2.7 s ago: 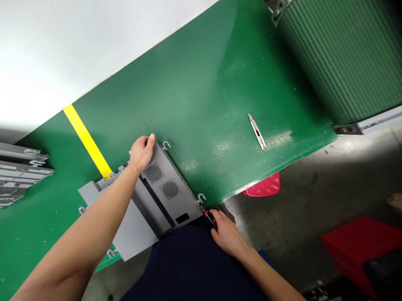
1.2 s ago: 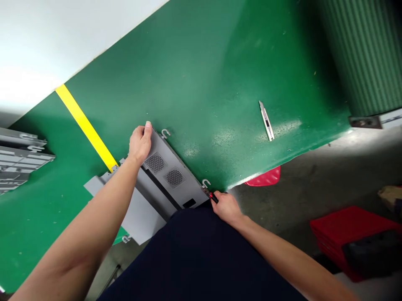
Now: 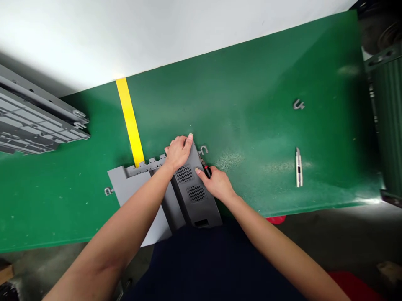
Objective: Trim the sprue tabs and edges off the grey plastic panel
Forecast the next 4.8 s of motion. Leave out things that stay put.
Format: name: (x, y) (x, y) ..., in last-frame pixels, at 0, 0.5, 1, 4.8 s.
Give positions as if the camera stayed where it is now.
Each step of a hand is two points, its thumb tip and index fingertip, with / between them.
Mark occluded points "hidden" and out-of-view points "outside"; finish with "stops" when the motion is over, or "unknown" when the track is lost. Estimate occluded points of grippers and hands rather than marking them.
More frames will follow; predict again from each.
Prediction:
grey plastic panel with two round vents: (167, 194) (166, 194) (166, 195) (179, 189)
red and black cutting pliers: (206, 170) (204, 164) (209, 161) (257, 233)
left hand: (192, 135)/(189, 148) (193, 136)/(190, 147) (193, 137)/(190, 147) (132, 219)/(148, 212)
right hand: (198, 170)/(207, 174) (197, 162)/(205, 170) (202, 163)/(216, 172) (249, 235)/(250, 236)

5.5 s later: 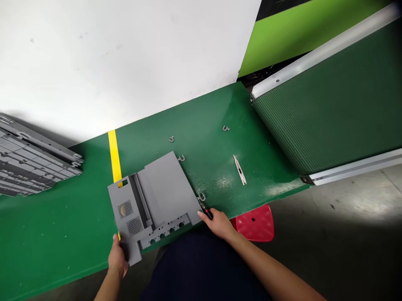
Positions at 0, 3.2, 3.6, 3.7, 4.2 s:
red and black cutting pliers: (207, 212) (202, 161) (211, 171) (215, 172) (247, 157)
right hand: (200, 212)/(207, 219) (184, 158)/(194, 167) (205, 172)/(211, 170) (209, 172)/(215, 170) (242, 156)/(251, 153)

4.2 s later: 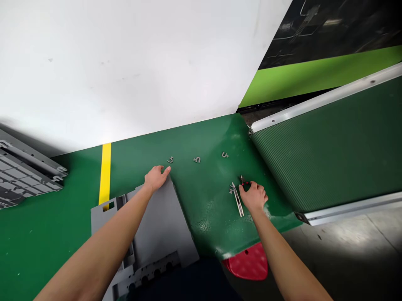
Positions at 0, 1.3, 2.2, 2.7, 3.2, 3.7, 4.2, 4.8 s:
grey plastic panel with two round vents: (146, 238) outside outside outside outside outside outside outside
red and black cutting pliers: (246, 185) (238, 202) stops
silver utility knife: (237, 200) hidden outside outside outside outside outside outside
left hand: (170, 168)/(165, 173) (48, 193)/(52, 200) outside outside outside outside outside outside

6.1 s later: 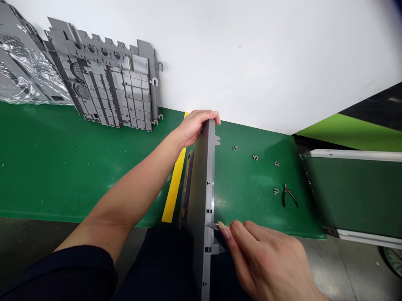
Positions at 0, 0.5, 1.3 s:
right hand: (226, 234)/(240, 250) (224, 243)/(239, 254) unknown

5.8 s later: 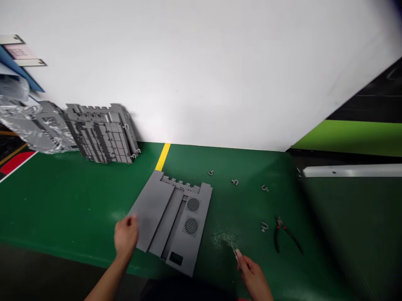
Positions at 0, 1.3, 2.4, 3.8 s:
grey plastic panel with two round vents: (173, 220) (131, 240) (148, 203) (138, 204)
silver utility knife: (237, 256) (224, 251) (159, 149) (153, 150)
right hand: (236, 249)/(241, 271) (223, 236)/(224, 254) (160, 146)/(175, 157) (151, 150)/(170, 156)

